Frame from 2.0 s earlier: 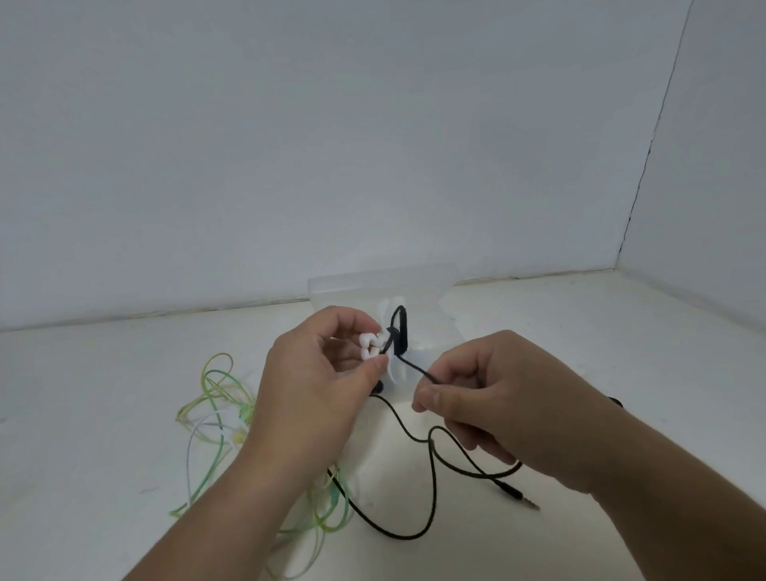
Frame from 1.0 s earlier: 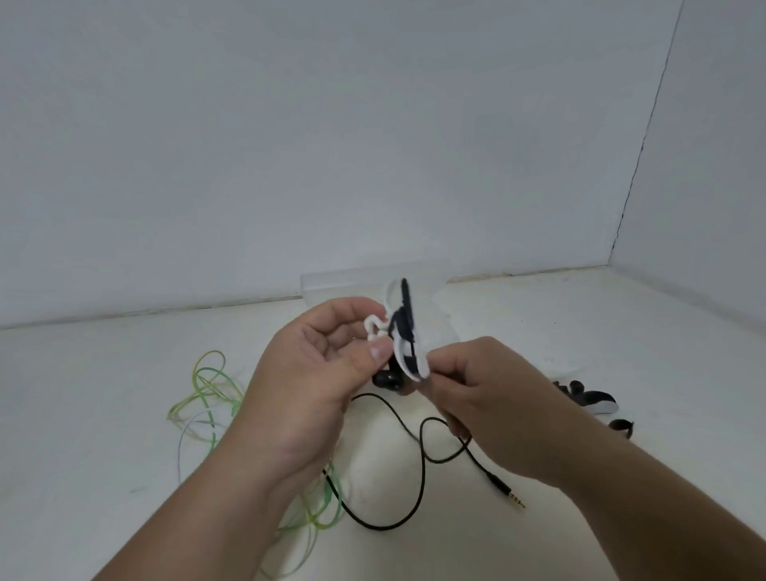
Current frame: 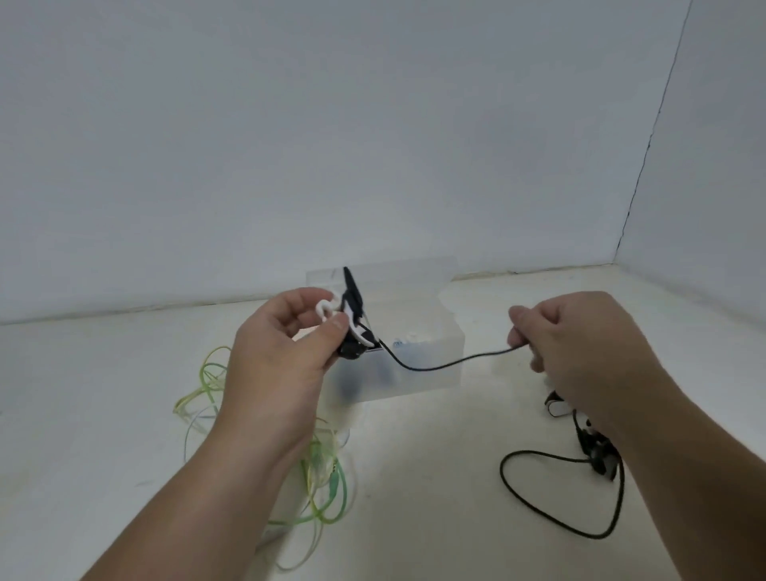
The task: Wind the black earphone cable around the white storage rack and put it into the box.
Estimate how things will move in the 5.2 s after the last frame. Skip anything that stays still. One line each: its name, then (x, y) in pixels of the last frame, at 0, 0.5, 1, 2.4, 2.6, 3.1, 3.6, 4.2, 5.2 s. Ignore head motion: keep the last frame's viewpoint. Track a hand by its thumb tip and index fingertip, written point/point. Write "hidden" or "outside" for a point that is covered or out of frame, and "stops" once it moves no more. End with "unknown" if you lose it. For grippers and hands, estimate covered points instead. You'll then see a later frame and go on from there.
white cable storage rack: (342, 316) (383, 326) (390, 332) (390, 333) (397, 345) (424, 373) (397, 334) (395, 337) (408, 344)
black earphone cable: (365, 339) (395, 335) (402, 336) (401, 337) (411, 345) (441, 375) (408, 337) (407, 338) (419, 344)
left hand: (346, 315)/(337, 300) (386, 334)/(382, 311) (388, 339)/(387, 318) (390, 350)/(385, 322) (394, 362)/(398, 336) (419, 394)/(429, 368) (408, 351)/(393, 320) (398, 351)/(392, 323) (414, 362)/(408, 329)
right hand: (512, 307)/(509, 348) (410, 370)/(399, 386) (403, 378)/(396, 427) (412, 379)/(400, 410) (412, 376)/(418, 409) (458, 320)/(464, 341) (411, 374)/(401, 415) (405, 372)/(405, 425) (419, 379)/(417, 428)

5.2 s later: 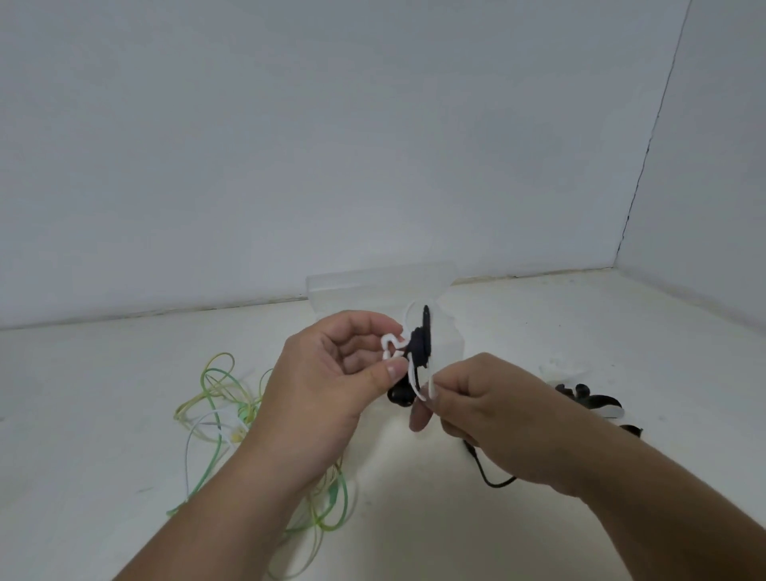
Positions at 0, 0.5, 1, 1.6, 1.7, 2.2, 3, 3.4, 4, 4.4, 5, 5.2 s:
white cable storage rack: (408, 351) (407, 370) (431, 380) (361, 324) (347, 323) (334, 319) (380, 332) (386, 340) (427, 384) (433, 372) (387, 344) (389, 346)
black earphone cable: (419, 350) (422, 370) (444, 383) (373, 332) (360, 331) (350, 322) (394, 336) (399, 340) (442, 385) (443, 370) (396, 344) (399, 346)
left hand: (414, 369)/(408, 336) (406, 381)/(414, 357) (431, 399)/(432, 368) (363, 332)/(355, 311) (348, 329)/(342, 311) (332, 322)/(327, 305) (392, 341)/(380, 319) (386, 354)/(384, 328) (418, 398)/(430, 381) (435, 390)/(436, 355) (386, 351)/(383, 330) (387, 351)/(384, 333)
right hand: (419, 385)/(417, 435) (433, 350)/(436, 390) (458, 326)/(467, 354) (407, 374)/(414, 410) (413, 392)/(424, 411) (479, 330)/(464, 348) (412, 385)/(399, 420) (422, 359)/(415, 409) (460, 317)/(477, 352) (432, 355)/(439, 406) (418, 377)/(405, 419) (408, 388)/(399, 436)

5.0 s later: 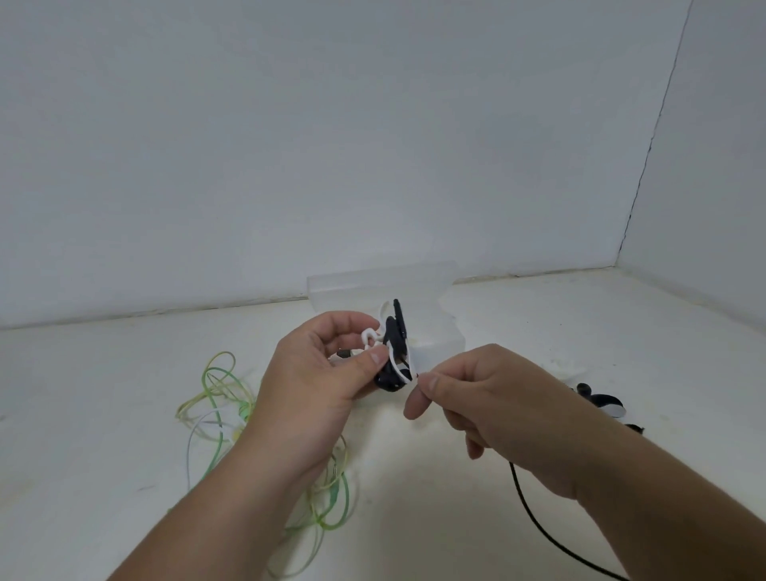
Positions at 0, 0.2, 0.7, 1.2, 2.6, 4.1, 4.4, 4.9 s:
white cable storage rack: (387, 343) (388, 344) (398, 345) (425, 378) (420, 382) (406, 367) (415, 372) (420, 376)
black earphone cable: (396, 343) (399, 344) (409, 345) (439, 380) (436, 387) (430, 368) (438, 376) (440, 391)
left hand: (386, 349)/(383, 329) (387, 350)/(384, 331) (396, 356)/(395, 332) (420, 391)/(429, 369) (421, 396)/(433, 378) (418, 377)/(428, 354) (420, 388)/(440, 363) (421, 385)/(445, 371)
right hand: (418, 375)/(405, 418) (408, 387)/(399, 435) (418, 363)/(416, 422) (462, 317)/(469, 344) (457, 317)/(478, 358) (447, 329)/(457, 363) (453, 344)/(443, 352) (448, 348)/(449, 352)

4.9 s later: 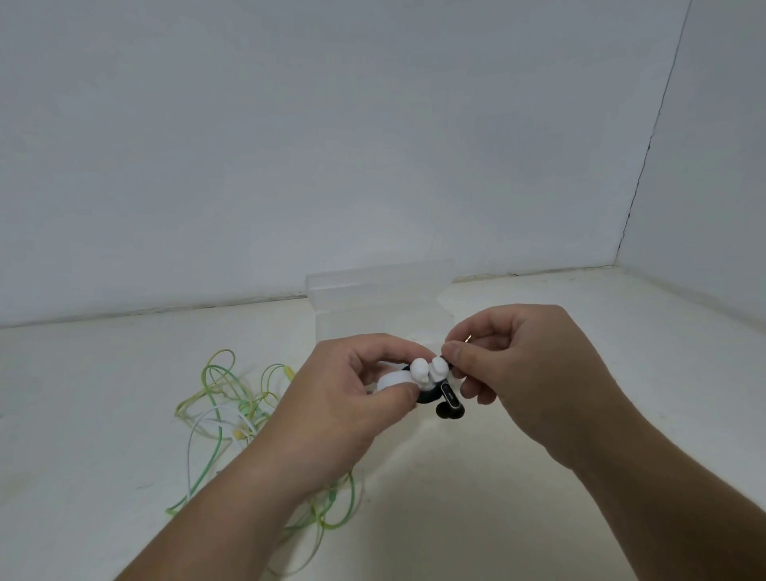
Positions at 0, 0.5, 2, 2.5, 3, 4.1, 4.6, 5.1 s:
white cable storage rack: (419, 374) (419, 392) (430, 381) (411, 398) (408, 377) (412, 368) (376, 384) (380, 323)
black earphone cable: (439, 389) (432, 404) (442, 395) (434, 398) (415, 377) (411, 369) (388, 383) (391, 322)
left hand: (420, 383)/(444, 369) (414, 396)/(439, 392) (435, 376)/(437, 377) (443, 386)/(424, 358) (406, 358)/(410, 336) (400, 369)/(398, 360) (369, 376)/(370, 368) (366, 316)/(368, 312)
right hand: (448, 346)/(448, 350) (434, 363)/(434, 371) (424, 345)/(429, 363) (416, 347)/(415, 386) (421, 369)/(389, 345) (427, 365)/(405, 309) (470, 373)/(452, 348) (468, 366)/(454, 340)

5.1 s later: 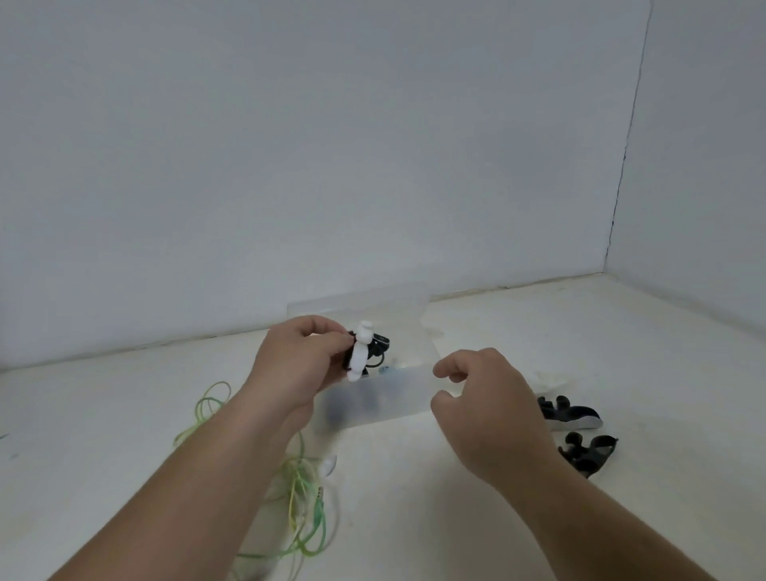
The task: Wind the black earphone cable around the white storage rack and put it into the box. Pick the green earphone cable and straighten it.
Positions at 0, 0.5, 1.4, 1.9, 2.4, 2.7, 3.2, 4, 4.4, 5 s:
white cable storage rack: (360, 350) (373, 354) (392, 361) stops
black earphone cable: (370, 349) (413, 358) (408, 352) stops
tangled green and white earphone cables: (297, 479) (297, 479) (297, 479) (297, 479) (322, 466) (309, 501) (325, 500) (307, 470) (308, 470) (292, 514)
left hand: (347, 343)/(348, 341) (408, 350)/(402, 348) (328, 351)/(364, 351) (288, 381)/(320, 390) (273, 423)/(293, 410) (282, 411)/(306, 413) (314, 466)/(320, 443) (290, 386)/(285, 418) (295, 385)/(299, 417) (318, 382)/(302, 432)
right hand: (444, 387)/(432, 363) (453, 380)/(442, 362) (419, 408)/(406, 404) (320, 549)/(291, 516) (394, 435)/(369, 451) (382, 487)/(362, 524) (419, 445)/(393, 448) (391, 448)/(387, 448) (401, 428)/(373, 433) (303, 500)/(336, 479)

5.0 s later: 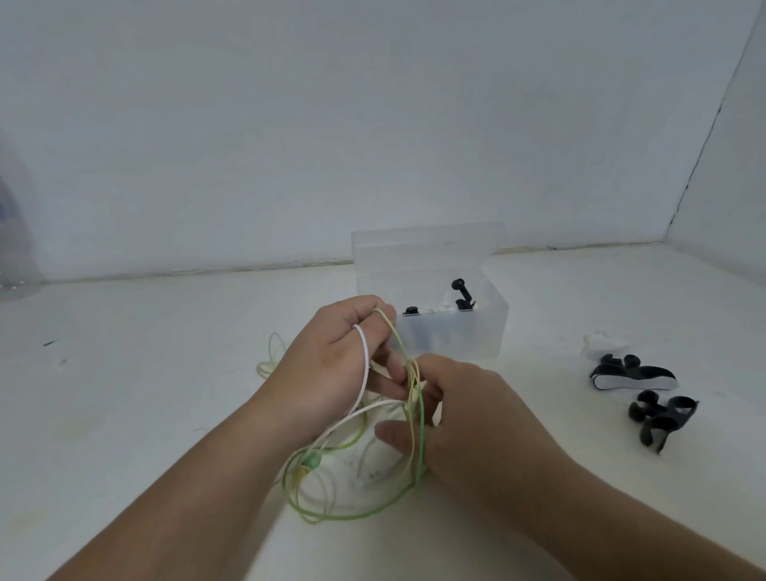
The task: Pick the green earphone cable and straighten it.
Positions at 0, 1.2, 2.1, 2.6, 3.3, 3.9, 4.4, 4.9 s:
tangled green and white earphone cables: (359, 437) (402, 363) (384, 379) (367, 393) (416, 363) (448, 397) (440, 373) (421, 383)
left hand: (390, 310)/(381, 355) (278, 353)/(299, 289) (322, 373)/(358, 367) (342, 363)/(332, 344) (291, 283)/(268, 301) (391, 299)/(392, 285) (348, 295)/(372, 324) (349, 311)/(330, 288)
right hand: (372, 425)/(408, 407) (564, 303)/(557, 276) (632, 283)/(601, 245) (518, 369)/(500, 368) (544, 293)/(551, 297) (526, 283)/(543, 312) (555, 280)/(580, 300) (528, 304)/(520, 304)

